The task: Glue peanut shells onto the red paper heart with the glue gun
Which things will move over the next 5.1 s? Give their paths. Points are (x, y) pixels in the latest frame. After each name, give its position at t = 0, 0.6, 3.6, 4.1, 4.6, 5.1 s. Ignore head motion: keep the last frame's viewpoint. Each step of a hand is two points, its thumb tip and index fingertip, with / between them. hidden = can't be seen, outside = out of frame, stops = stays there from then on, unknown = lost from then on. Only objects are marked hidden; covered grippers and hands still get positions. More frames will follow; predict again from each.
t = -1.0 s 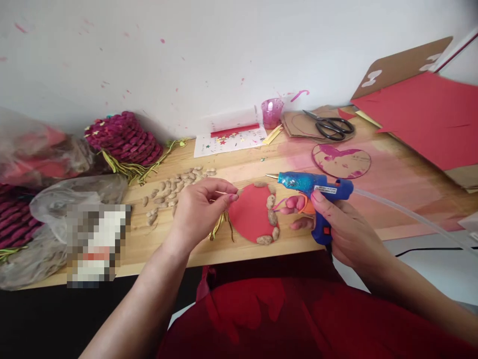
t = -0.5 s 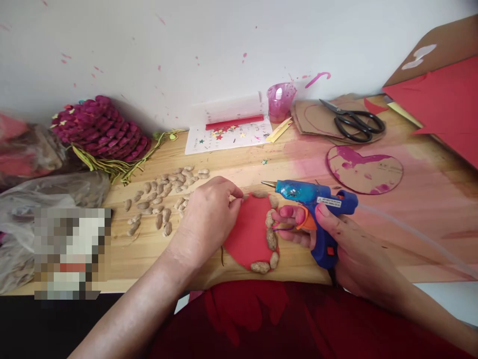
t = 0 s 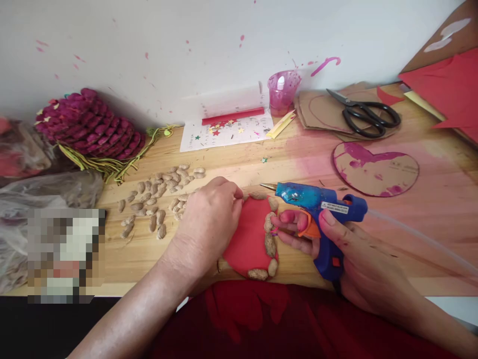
blue hot glue gun: (323, 209) (323, 209) (320, 213) (320, 212) (323, 211) (302, 267)
red paper heart: (250, 236) (250, 236) (250, 236) (250, 236) (250, 236) (240, 240)
peanut shell: (243, 197) (244, 198) hidden (215, 200) stops
left hand: (235, 198)/(240, 200) (236, 198)/(239, 202) (239, 200)/(246, 201) (158, 207)/(175, 199) (159, 210)/(169, 209) (165, 214)/(171, 213)
right hand: (311, 215)/(301, 209) (313, 211)/(301, 206) (308, 205)/(297, 209) (308, 219)/(302, 215) (314, 210)/(301, 219) (298, 280)/(291, 285)

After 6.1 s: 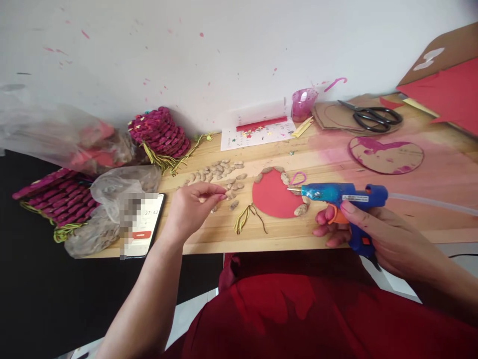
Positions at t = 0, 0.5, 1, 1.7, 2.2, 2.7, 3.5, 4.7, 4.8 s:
blue hot glue gun: (345, 200) (354, 230) (359, 240) (357, 241) (354, 237) (352, 238) (350, 246) (351, 243) (351, 242)
peanut shell: (226, 192) (269, 218) (274, 227) (274, 229) (273, 227) (273, 228) (268, 219) stops
left hand: (224, 194)/(224, 193) (274, 222)/(268, 217) (279, 231)/(273, 223) (276, 233)/(273, 227) (276, 233)/(271, 225) (276, 233)/(270, 228) (271, 227)/(262, 222) stops
right hand: (337, 203)/(325, 217) (342, 243)/(331, 260) (344, 259)/(340, 279) (345, 260)/(340, 280) (341, 257)/(335, 275) (340, 258)/(342, 283) (340, 270)/(335, 283) (340, 262)/(342, 286) (339, 262)/(340, 282)

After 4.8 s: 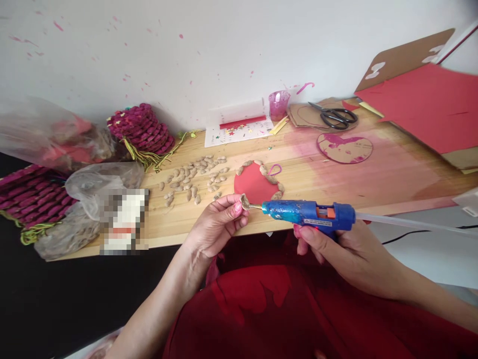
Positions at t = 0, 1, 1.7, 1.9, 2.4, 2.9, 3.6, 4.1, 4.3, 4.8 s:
blue hot glue gun: (310, 214) (308, 176) stops
peanut shell: (245, 201) (267, 195) stops
left hand: (247, 207)/(243, 206) (260, 195)/(263, 199) (262, 196)/(265, 201) (261, 196)/(265, 201) (262, 197)/(265, 201) (261, 197)/(264, 202) (258, 197)/(263, 197) (261, 199)/(264, 201) stops
right hand: (300, 230)/(303, 249) (301, 178)/(291, 190) (300, 179)/(288, 185) (299, 178)/(287, 186) (299, 178)/(287, 185) (299, 179)/(286, 185) (298, 178)/(288, 187) (297, 177)/(288, 188) (296, 178)/(286, 186) (296, 178)/(284, 184)

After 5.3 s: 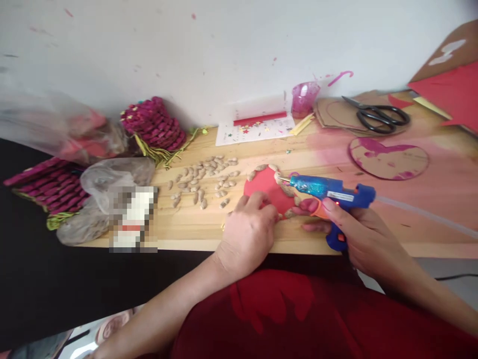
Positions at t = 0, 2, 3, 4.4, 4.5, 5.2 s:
peanut shell: hidden hidden hidden (219, 179) (219, 179) (230, 192)
left hand: (271, 213)/(273, 220) (269, 219)/(274, 218) (215, 181)/(215, 191) (217, 177)/(221, 179) (217, 177)/(220, 177) (229, 196)/(228, 192)
right hand: (318, 200)/(303, 201) (318, 196)/(312, 199) (313, 201)/(309, 204) (322, 198)/(308, 203) (322, 198)/(308, 203) (327, 194)/(316, 203)

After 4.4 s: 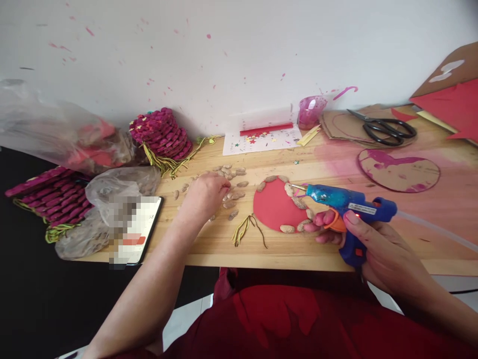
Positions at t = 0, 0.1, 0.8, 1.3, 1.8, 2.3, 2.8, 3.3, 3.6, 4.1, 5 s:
blue hot glue gun: (351, 206) (352, 207) (359, 207) (354, 221) (364, 251) (365, 267) (363, 269) (357, 266) (356, 265) (355, 272) (350, 275)
peanut shell: (228, 189) (228, 189) (244, 206) (268, 217) (271, 234) (272, 247) (270, 249) (268, 247) (268, 247) (265, 243) (263, 238)
left hand: (226, 187)/(229, 189) (226, 188)/(229, 188) (245, 210)/(241, 205) (264, 219)/(266, 218) (274, 238)/(269, 228) (273, 254)/(270, 240) (270, 258)/(269, 244) (267, 256)/(265, 242) (268, 256)/(266, 242) (265, 251)/(261, 239) (265, 246)/(259, 237)
right hand: (341, 213)/(325, 217) (342, 213)/(325, 218) (347, 210)/(335, 218) (343, 226)/(328, 237) (355, 265)/(340, 280) (353, 286)/(338, 297) (348, 288)/(336, 301) (345, 286)/(333, 297) (342, 284)/(331, 297) (339, 290)/(330, 303) (338, 296)/(333, 319)

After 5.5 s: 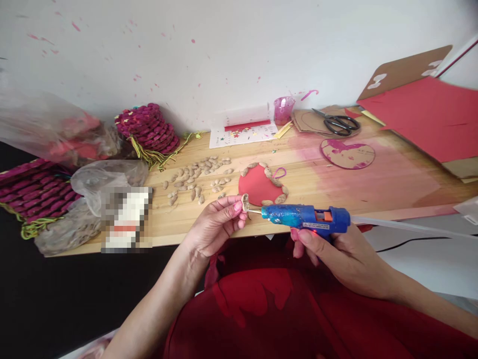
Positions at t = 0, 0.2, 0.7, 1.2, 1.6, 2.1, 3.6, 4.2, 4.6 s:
blue hot glue gun: (308, 218) (306, 218) (313, 195) (307, 179) stops
peanut shell: (245, 202) (245, 202) (244, 195) (256, 197) (257, 199) stops
left hand: (246, 206)/(243, 206) (246, 205)/(244, 205) (244, 198)/(243, 193) (251, 196)/(256, 196) (250, 197)/(257, 199) (249, 198)/(256, 201) (252, 199)/(256, 203) (249, 196)/(256, 196) (249, 199)/(256, 201)
right hand: (297, 233)/(297, 251) (297, 231)/(295, 248) (303, 200)/(296, 215) (301, 179)/(289, 186) (298, 178)/(288, 185) stops

